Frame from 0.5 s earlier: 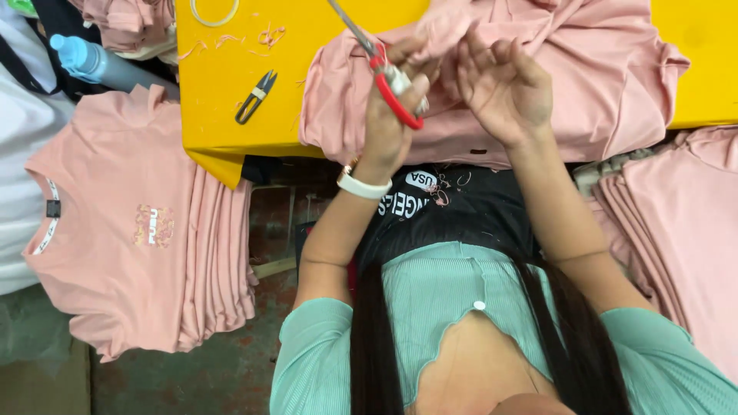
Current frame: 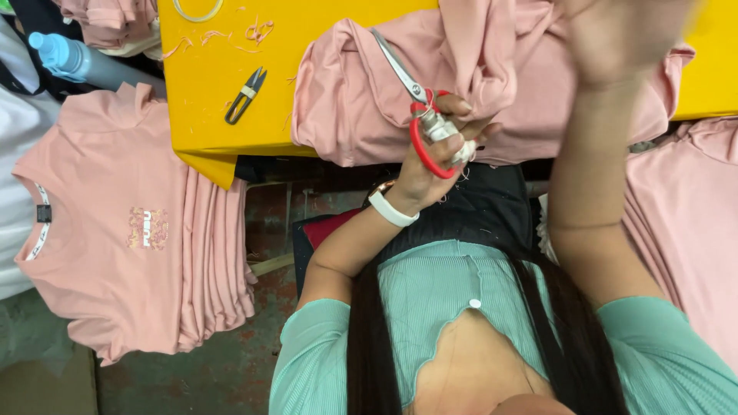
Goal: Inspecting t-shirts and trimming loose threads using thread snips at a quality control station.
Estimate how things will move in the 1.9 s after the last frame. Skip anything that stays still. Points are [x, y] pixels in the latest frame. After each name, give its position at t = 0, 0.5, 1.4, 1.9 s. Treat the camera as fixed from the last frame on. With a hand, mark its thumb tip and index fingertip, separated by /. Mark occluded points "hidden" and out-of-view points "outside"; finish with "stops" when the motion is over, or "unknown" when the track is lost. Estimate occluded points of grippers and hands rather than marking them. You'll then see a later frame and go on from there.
red-handled scissors: [422, 101] [423, 109] [459, 40] [426, 92]
pink t-shirt: [507, 52] [514, 34] [512, 24] [500, 42]
left hand: [472, 129]/[460, 103] [467, 131]/[463, 109] [476, 59]/[473, 44] [436, 116]/[438, 99]

